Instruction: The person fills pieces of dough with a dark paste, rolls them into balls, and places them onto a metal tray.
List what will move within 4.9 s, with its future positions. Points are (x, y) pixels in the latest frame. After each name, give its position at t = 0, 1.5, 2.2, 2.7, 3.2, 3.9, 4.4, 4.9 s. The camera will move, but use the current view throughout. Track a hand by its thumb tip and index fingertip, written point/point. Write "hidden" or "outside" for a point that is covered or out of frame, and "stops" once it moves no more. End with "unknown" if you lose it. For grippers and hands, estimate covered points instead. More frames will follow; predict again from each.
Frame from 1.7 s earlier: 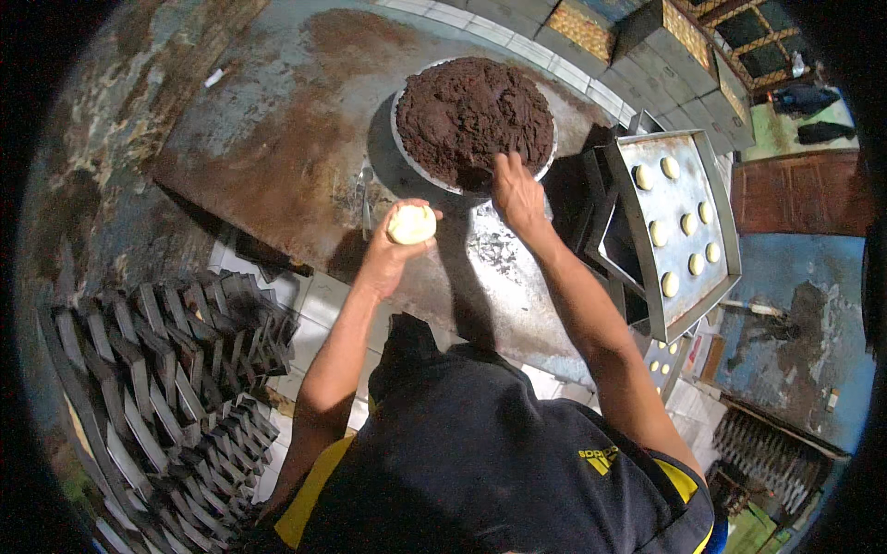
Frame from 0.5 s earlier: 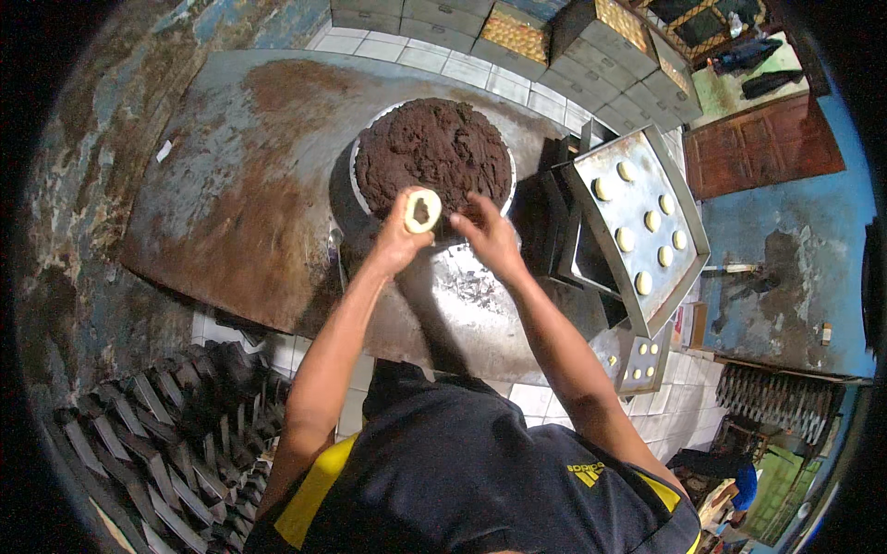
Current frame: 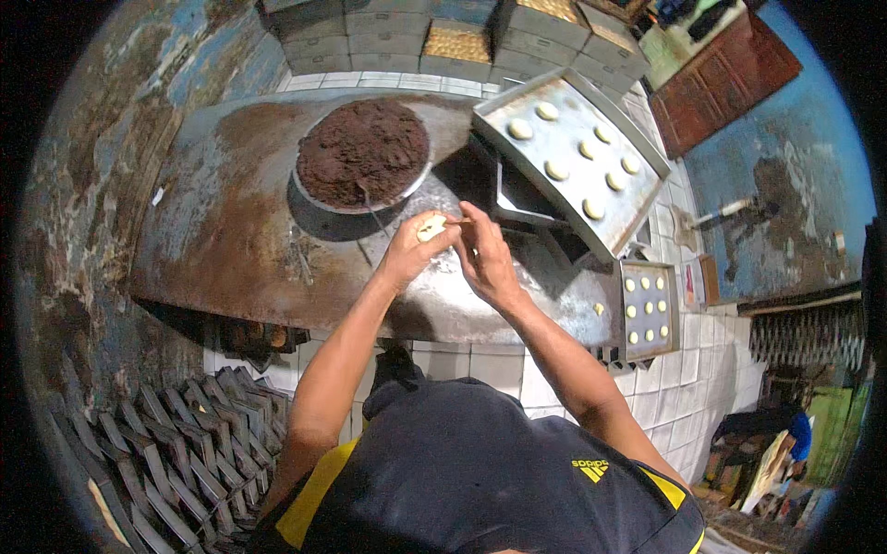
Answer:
metal tray of spaced dough balls: (572, 157) (572, 157) (572, 157) (572, 157) (567, 152) (650, 171) (668, 287) (642, 306)
pale dough ball: (431, 227) hidden (603, 202) (566, 105) (566, 110) (639, 114) (691, 269) (668, 297)
left hand: (456, 231)/(458, 224) (641, 307)/(643, 299) (612, 175)/(585, 133) (472, 149)/(464, 137) (488, 199)/(488, 192) (607, 198)/(589, 174) (678, 275)/(667, 252) (653, 318)/(648, 307)
right hand: (455, 241)/(462, 203) (650, 319)/(654, 317) (624, 181)/(608, 182) (562, 108)/(566, 96) (557, 83)/(561, 80) (674, 236)/(674, 247) (661, 336)/(659, 331) (621, 344)/(615, 343)

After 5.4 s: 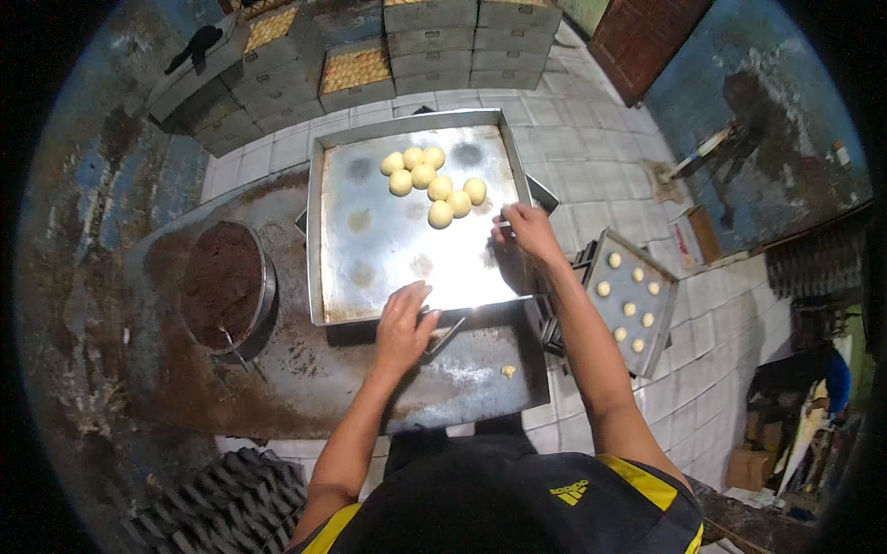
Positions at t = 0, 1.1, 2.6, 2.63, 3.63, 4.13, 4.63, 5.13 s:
metal spoon: (238, 352) (238, 352) (223, 333) (223, 335) (239, 357) stops
pale dough ball: (474, 191) (366, 378) (218, 315) (221, 318) (300, 393) (380, 430) (371, 355) hidden
left hand: (434, 312)/(427, 288) (324, 374)/(336, 357) (214, 320)/(201, 310) (213, 322)/(202, 313) (302, 407)/(298, 371) (386, 439)/(382, 395) (338, 352)/(367, 319) (286, 291)/(287, 274)
right hand: (503, 207)/(507, 215) (373, 382)/(369, 361) (233, 351)/(220, 337) (233, 352)/(221, 338) (309, 398)/(318, 373) (389, 441)/(385, 402) (358, 365)/(361, 349) (354, 285)/(350, 258)

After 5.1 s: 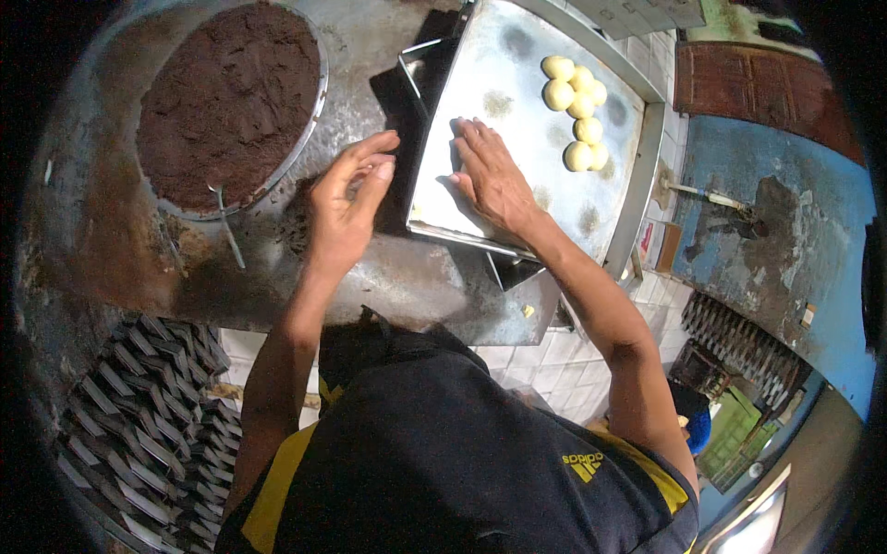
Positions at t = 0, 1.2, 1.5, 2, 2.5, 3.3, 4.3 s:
metal spoon: (227, 227) (227, 227) (227, 227) (231, 185) hidden hidden (240, 205)
pale dough ball: (578, 157) (471, 313) (359, 318) (196, 291) (157, 247) (201, 183) (433, 387)
left hand: (387, 167)/(390, 137) (471, 322)/(466, 330) (327, 329)/(338, 303) (212, 298)/(174, 266) (171, 260)/(157, 226) (215, 217)/(201, 167) (463, 399)/(472, 370)
right hand: (451, 178)/(461, 141) (467, 340)/(464, 323) (374, 343)/(376, 316) (244, 202)/(258, 214) (229, 197)/(231, 196) (224, 191)/(233, 160) (481, 426)/(499, 410)

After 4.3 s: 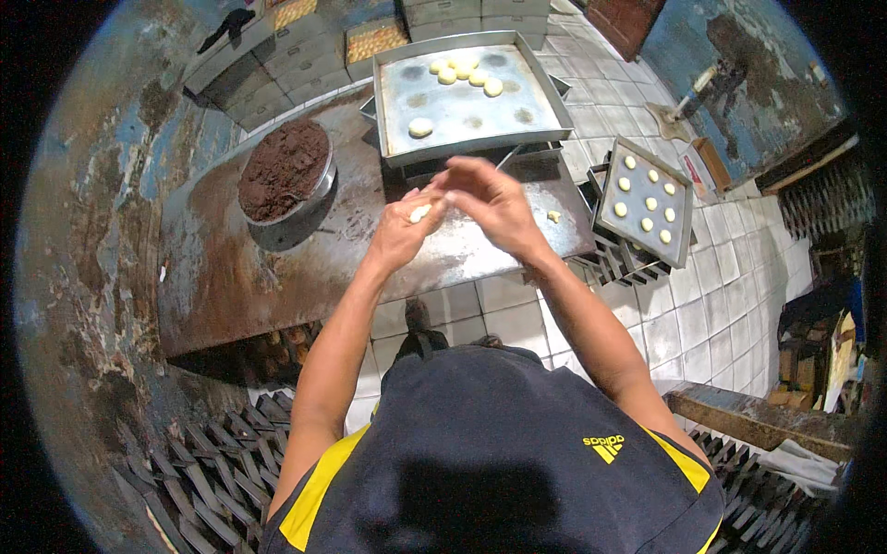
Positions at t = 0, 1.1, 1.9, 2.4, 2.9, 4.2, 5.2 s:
metal spoon: (306, 219) (306, 219) (306, 219) (306, 219) (306, 219) (272, 194) (304, 222)
pale dough ball: (420, 212) (470, 117) stops
pale dough ball: (493, 87) (493, 87) (490, 100) (442, 195) (327, 256) (274, 205) (334, 197)
left hand: (446, 210)/(449, 195) (430, 117)/(419, 106) (449, 137)/(440, 129) (424, 174)/(436, 192) (338, 249)/(324, 239) (275, 205)/(268, 194) (328, 174)/(339, 175)
right hand: (449, 200)/(448, 174) (472, 127)/(469, 110) (490, 102)/(495, 100) (442, 201)/(438, 197) (330, 211)/(327, 200) (284, 190)/(288, 195) (347, 186)/(351, 163)

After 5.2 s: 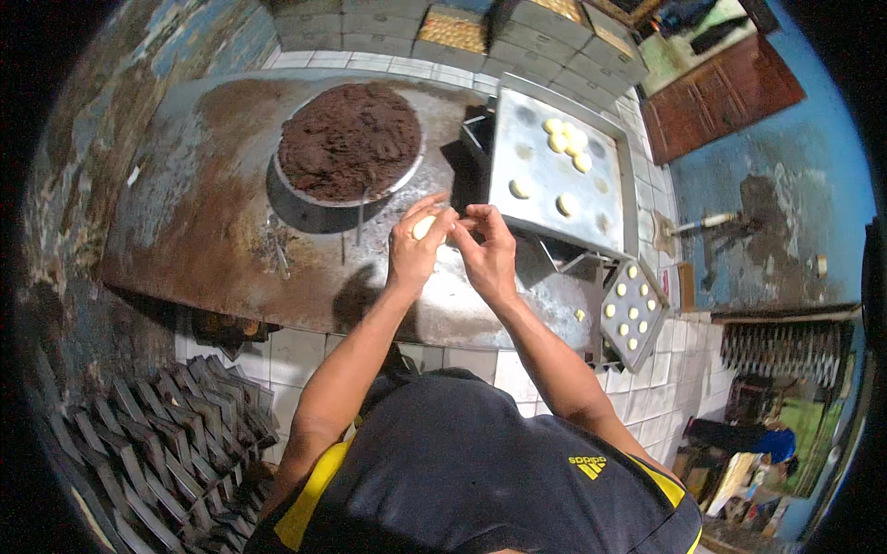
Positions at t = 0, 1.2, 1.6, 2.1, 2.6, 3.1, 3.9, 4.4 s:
metal spoon: (360, 217) (360, 217) (360, 217) (360, 217) (360, 217) (360, 217) (347, 199) (339, 187)
pale dough ball: (424, 227) (589, 285) (597, 250) (603, 214) stops
pale dough ball: (582, 162) (582, 162) (582, 162) (578, 164) (581, 267) (435, 321) (300, 236) (331, 178)
left hand: (454, 215)/(453, 215) (615, 263)/(612, 252) (558, 191)/(557, 171) (558, 199)/(556, 185) (574, 243)/(573, 261) (439, 316)/(433, 303) (317, 237)/(300, 215) (332, 181)/(309, 164)
right hand: (454, 230)/(469, 205) (616, 265)/(598, 263) (586, 223)/(592, 201) (586, 158)/(588, 164) (580, 269)/(579, 262) (447, 310)/(448, 299) (387, 209)/(393, 206) (357, 211)/(341, 191)

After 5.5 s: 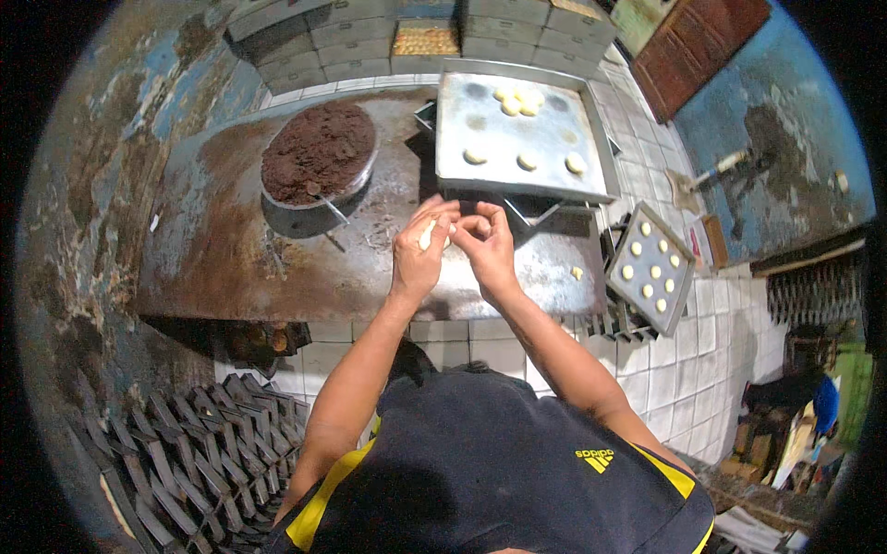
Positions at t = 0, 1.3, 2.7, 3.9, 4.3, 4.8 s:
metal spoon: (333, 208) (333, 208) (333, 208) (333, 208) (324, 201) (315, 193)
pale dough ball: (431, 234) (555, 207) (562, 130) stops
pale dough ball: (532, 100) (532, 100) (536, 103) (390, 291) (286, 258) (282, 214)
left hand: (445, 220)/(449, 212) (564, 178)/(571, 182) (486, 169)/(483, 153) (401, 289)/(395, 275) (309, 260)/(287, 243) (304, 216)/(283, 204)
right hand: (450, 231)/(469, 206) (571, 189)/(548, 188) (540, 97)/(546, 103) (386, 264)/(389, 256) (338, 193)/(343, 190) (325, 192)/(327, 196)

